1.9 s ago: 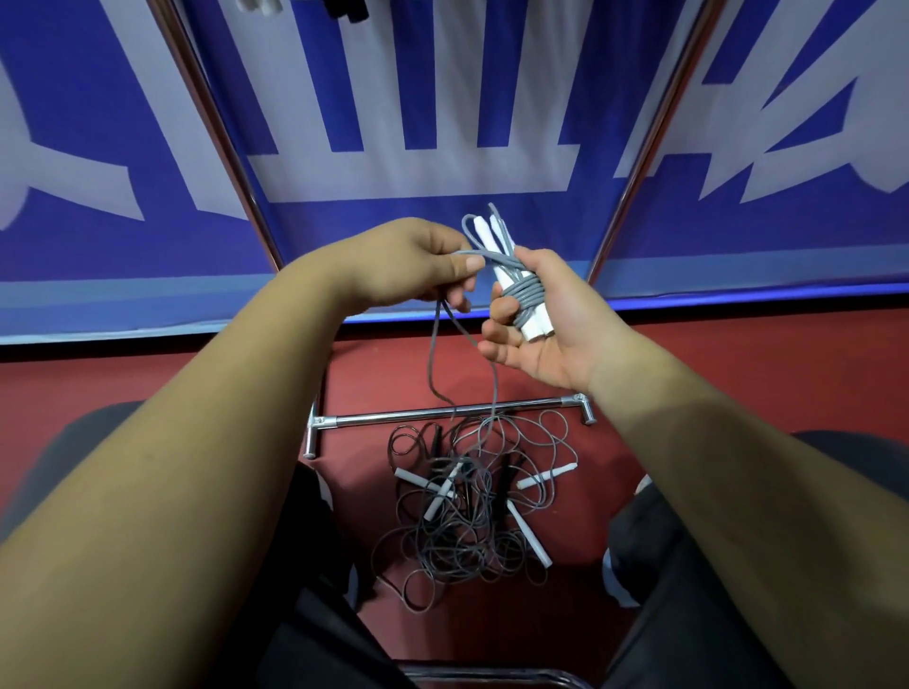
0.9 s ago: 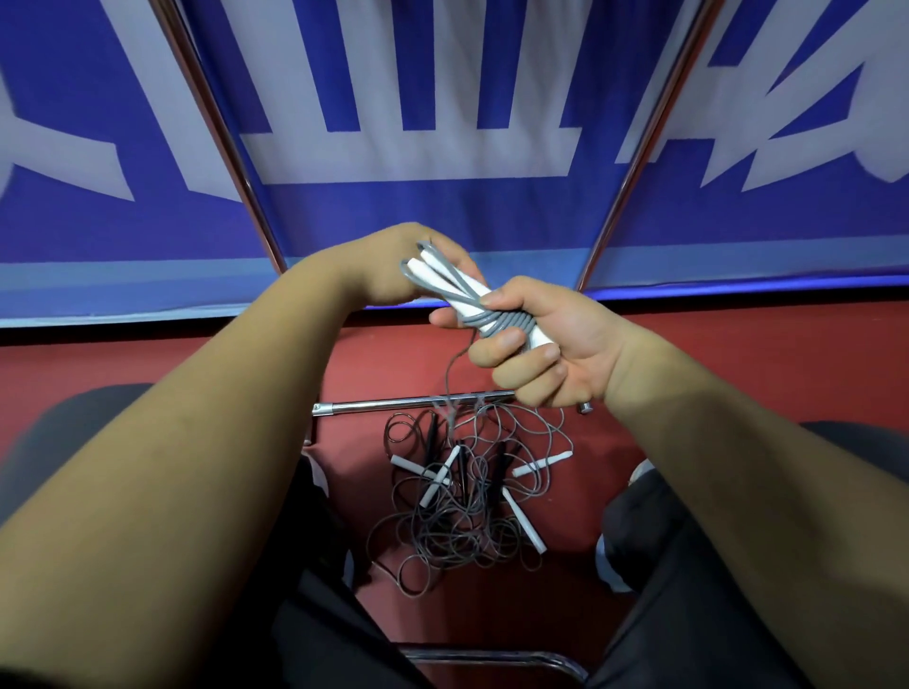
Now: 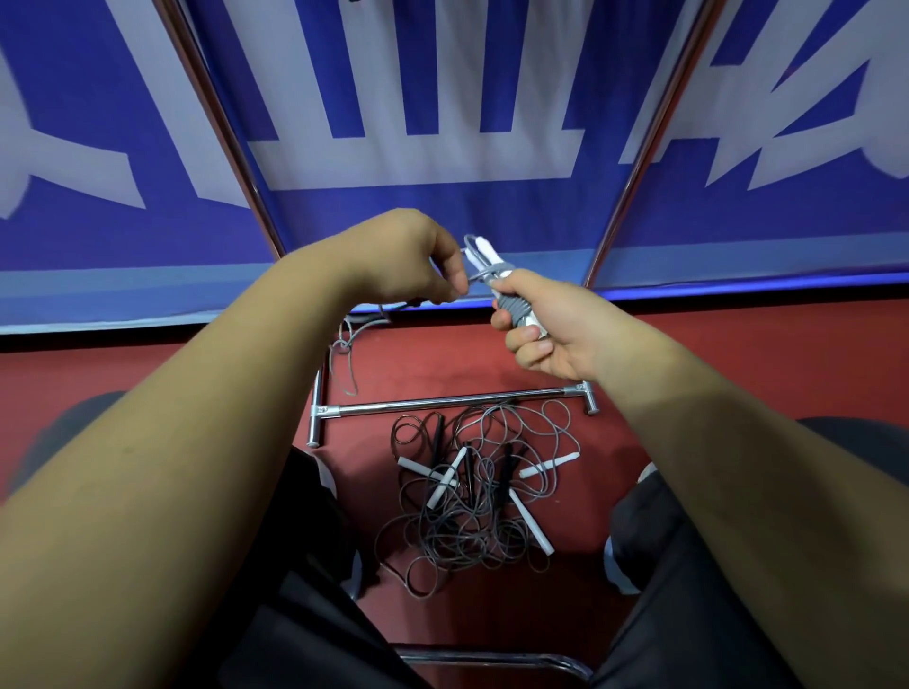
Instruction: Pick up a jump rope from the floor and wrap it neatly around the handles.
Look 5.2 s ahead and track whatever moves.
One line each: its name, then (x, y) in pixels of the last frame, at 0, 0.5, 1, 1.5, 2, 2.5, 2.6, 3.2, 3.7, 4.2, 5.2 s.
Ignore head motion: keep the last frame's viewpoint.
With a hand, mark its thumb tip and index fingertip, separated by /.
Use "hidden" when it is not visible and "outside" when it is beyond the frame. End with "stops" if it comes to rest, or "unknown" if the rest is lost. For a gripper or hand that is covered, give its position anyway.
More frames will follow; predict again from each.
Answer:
grey jump rope with white handles: (511, 301) (534, 269) (530, 270) (495, 330) (489, 337) (505, 304) (508, 296) (531, 283) (533, 283) (520, 285) (490, 352)
left hand: (451, 294)/(459, 288) (486, 248)/(492, 267) (471, 298)/(480, 296) (460, 303)/(483, 295) (466, 272)/(486, 254) (455, 303)/(454, 285) (460, 314)/(445, 287) (483, 262)/(481, 292) (483, 276)/(482, 302) (455, 283)/(459, 294) (470, 286)/(489, 278)
right hand: (490, 283)/(500, 301) (530, 228)/(516, 272) (517, 239)/(516, 271) (477, 304)/(431, 339) (466, 315)/(456, 347) (498, 275)/(478, 301) (502, 271)/(487, 292) (513, 252)/(502, 277) (515, 256)/(512, 272) (501, 250)/(501, 282) (460, 340)/(459, 355)

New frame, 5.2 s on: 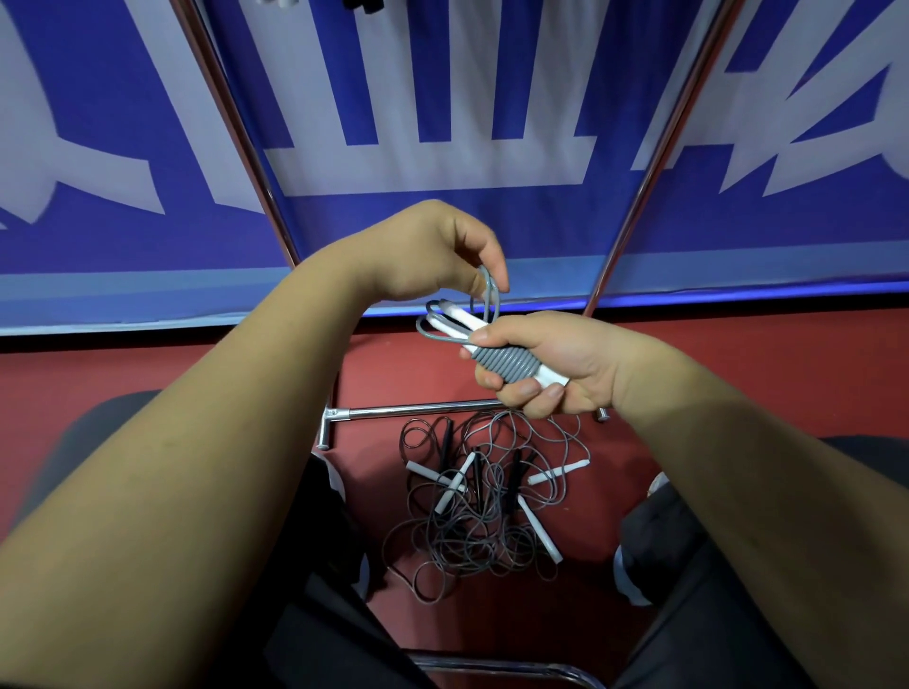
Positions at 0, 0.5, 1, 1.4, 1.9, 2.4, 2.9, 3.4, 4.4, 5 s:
grey jump rope with white handles: (500, 358) (518, 312) (529, 302) (536, 293) (528, 307) (510, 358) (518, 321) (533, 305) (586, 289) (559, 332)
left hand: (480, 292)/(498, 284) (465, 318)/(459, 307) (490, 257)/(490, 289) (488, 304)/(478, 322) (500, 310)/(483, 316) (466, 300)/(487, 290) (473, 282)/(486, 272) (472, 295)/(460, 306) (520, 267)/(526, 308) (516, 314)/(499, 325)
right hand: (470, 346)/(468, 360) (500, 286)/(499, 307) (523, 262)/(510, 294) (529, 259)/(512, 298) (505, 270)/(494, 318) (479, 336)/(447, 356) (515, 257)/(492, 319) (522, 270)/(507, 301) (579, 239)/(552, 283) (540, 292)/(499, 343)

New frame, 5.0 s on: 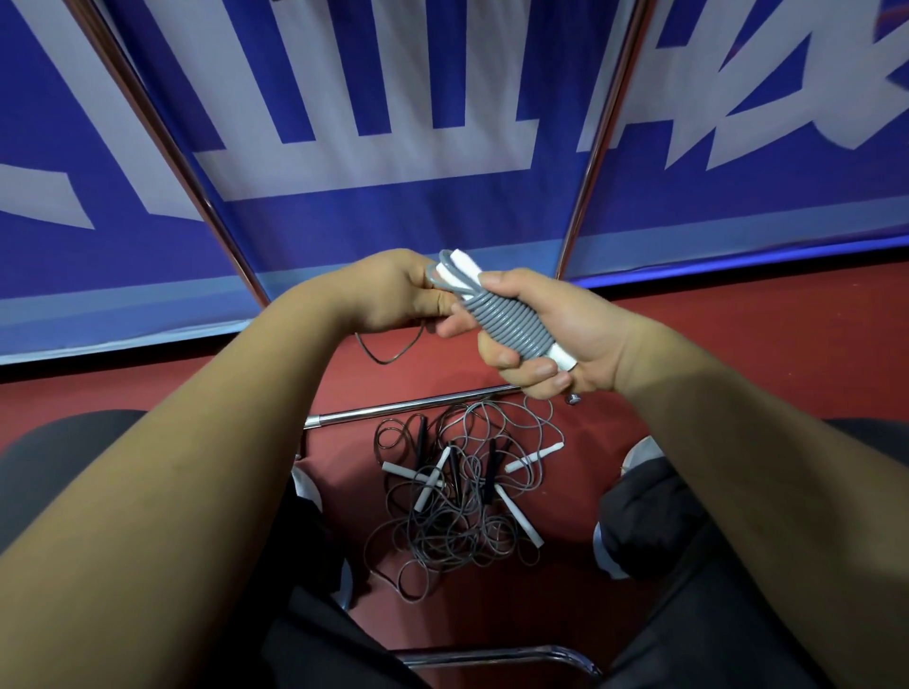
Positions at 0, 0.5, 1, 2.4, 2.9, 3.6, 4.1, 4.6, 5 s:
grey jump rope with white handles: (507, 321) (484, 372) (503, 312) (498, 358) (500, 355) (536, 294) (505, 319) (484, 378) (488, 334)
left hand: (465, 306)/(449, 319) (449, 309)/(461, 303) (462, 284)/(468, 274) (447, 313)/(459, 322) (456, 306)/(458, 310) (465, 286)/(455, 307) (450, 319)/(448, 324) (456, 309)/(471, 295) (455, 263)/(467, 258)
right hand: (483, 282)/(447, 337) (444, 344)/(441, 369) (491, 263)/(472, 301) (460, 327)/(432, 369) (469, 307)/(467, 353) (523, 245)/(506, 291) (480, 272)/(461, 330) (441, 338)/(435, 383) (477, 274)/(445, 326)

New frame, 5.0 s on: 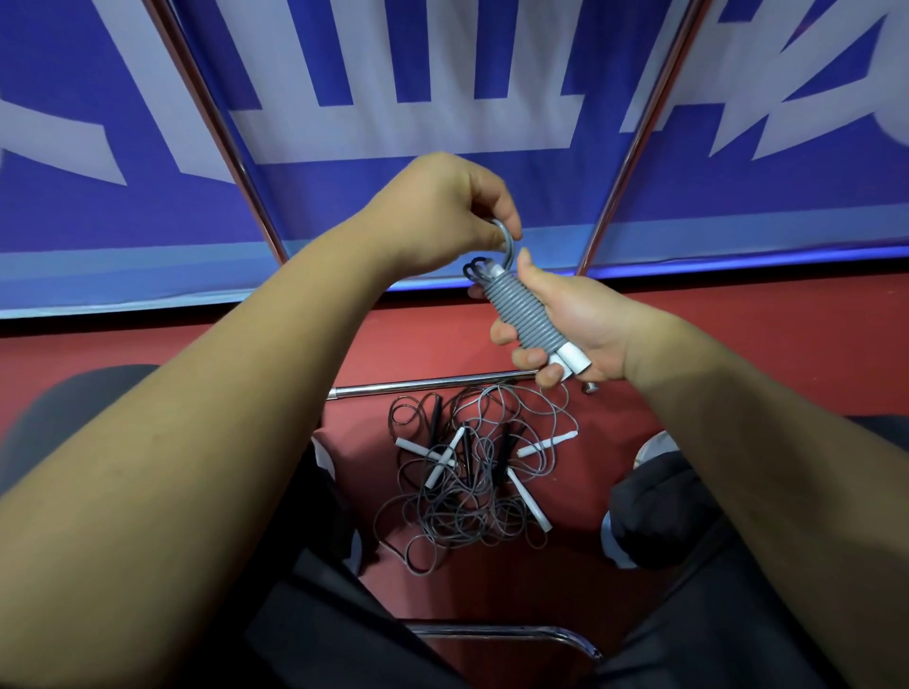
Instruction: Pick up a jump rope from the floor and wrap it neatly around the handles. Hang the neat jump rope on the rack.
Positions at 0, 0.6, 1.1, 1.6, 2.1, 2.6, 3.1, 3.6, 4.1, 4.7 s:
grey jump rope with white handles: (523, 313) (546, 294) (539, 300) (544, 301) (545, 301) (547, 310) (542, 317) (520, 321) (523, 312) (513, 330)
left hand: (495, 237)/(509, 232) (502, 252)/(480, 247) (481, 242)/(479, 251) (483, 254)/(492, 246) (488, 263)/(517, 251) (499, 248)/(510, 258) (507, 270)/(512, 264) (451, 217)/(456, 214) (476, 183)/(478, 206) (483, 199)/(478, 209)
right hand: (517, 250)/(477, 303) (532, 228)/(507, 276) (522, 232)/(509, 281) (529, 236)/(512, 286) (524, 236)/(508, 284) (526, 247)/(512, 304) (529, 254)/(507, 314) (494, 269)/(494, 326) (505, 270)/(513, 315) (492, 285)/(483, 302)

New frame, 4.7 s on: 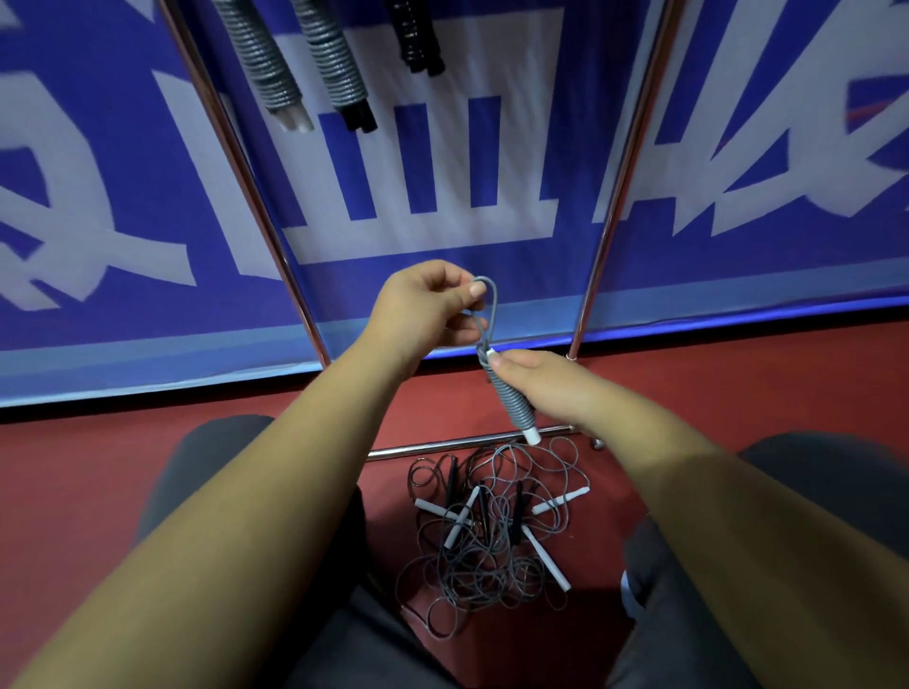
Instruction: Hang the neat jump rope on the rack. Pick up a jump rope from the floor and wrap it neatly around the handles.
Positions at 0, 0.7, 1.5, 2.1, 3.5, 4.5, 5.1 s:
grey jump rope with white handles: (508, 388) (482, 309) (502, 55) (491, 101) stops
grey jump rope with white handles: (523, 546) (523, 546) hidden hidden (521, 538) (489, 474) (516, 398)
left hand: (476, 291)/(473, 297) (465, 155)/(462, 170) outside outside (458, 516)/(463, 510) (492, 357)/(496, 360) (450, 216)/(461, 224)
right hand: (488, 353)/(483, 366) (488, 190)/(487, 194) outside outside (503, 493)/(504, 512) (466, 437)/(468, 416) (498, 340)/(500, 355)

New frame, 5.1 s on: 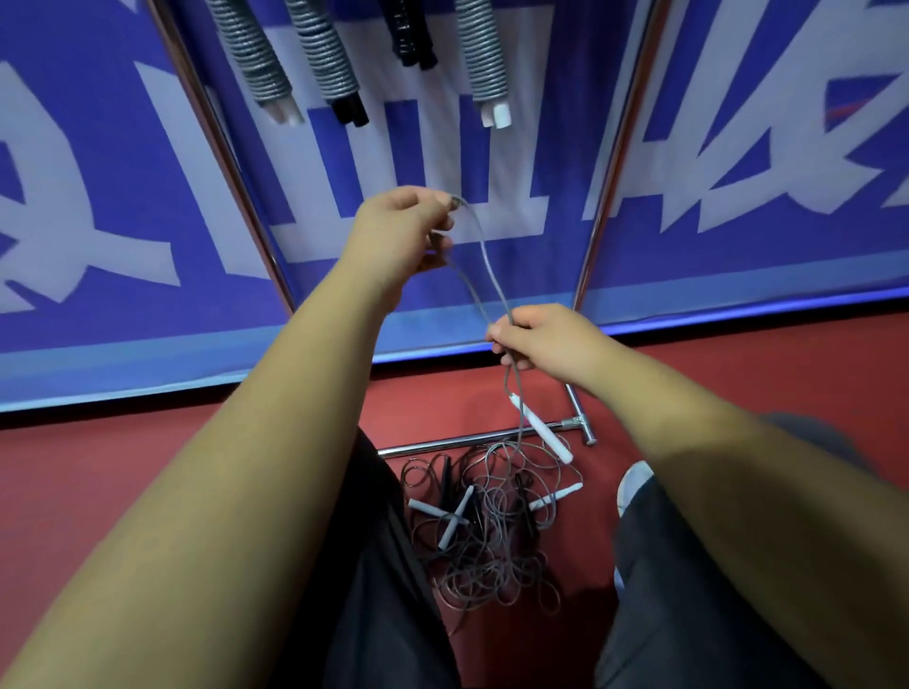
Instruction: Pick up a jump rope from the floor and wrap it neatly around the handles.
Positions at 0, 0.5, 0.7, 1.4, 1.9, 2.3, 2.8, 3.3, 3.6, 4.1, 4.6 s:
grey jump rope with white handles: (514, 391) (483, 382) (495, 394) (488, 370) (506, 385) (505, 374) (522, 358) (514, 369) (521, 371) (536, 379) (519, 385)
left hand: (444, 207)/(455, 214) (484, 340)/(459, 325) (497, 332)/(491, 316) (429, 273)/(406, 271) (449, 277)/(455, 278) (444, 303)/(452, 309) (516, 380)/(514, 385) (465, 278)/(477, 290) (488, 377)/(517, 372) (499, 295)/(510, 305) (483, 350)/(511, 345)
right hand: (494, 334)/(495, 348) (500, 341)/(506, 353) (503, 333)/(507, 345) (525, 327)/(529, 350) (496, 368)/(483, 370) (503, 332)/(507, 343) (543, 286)/(544, 296) (515, 325)/(505, 338) (531, 291)/(522, 300) (531, 321)/(523, 331) (522, 300)/(515, 312)

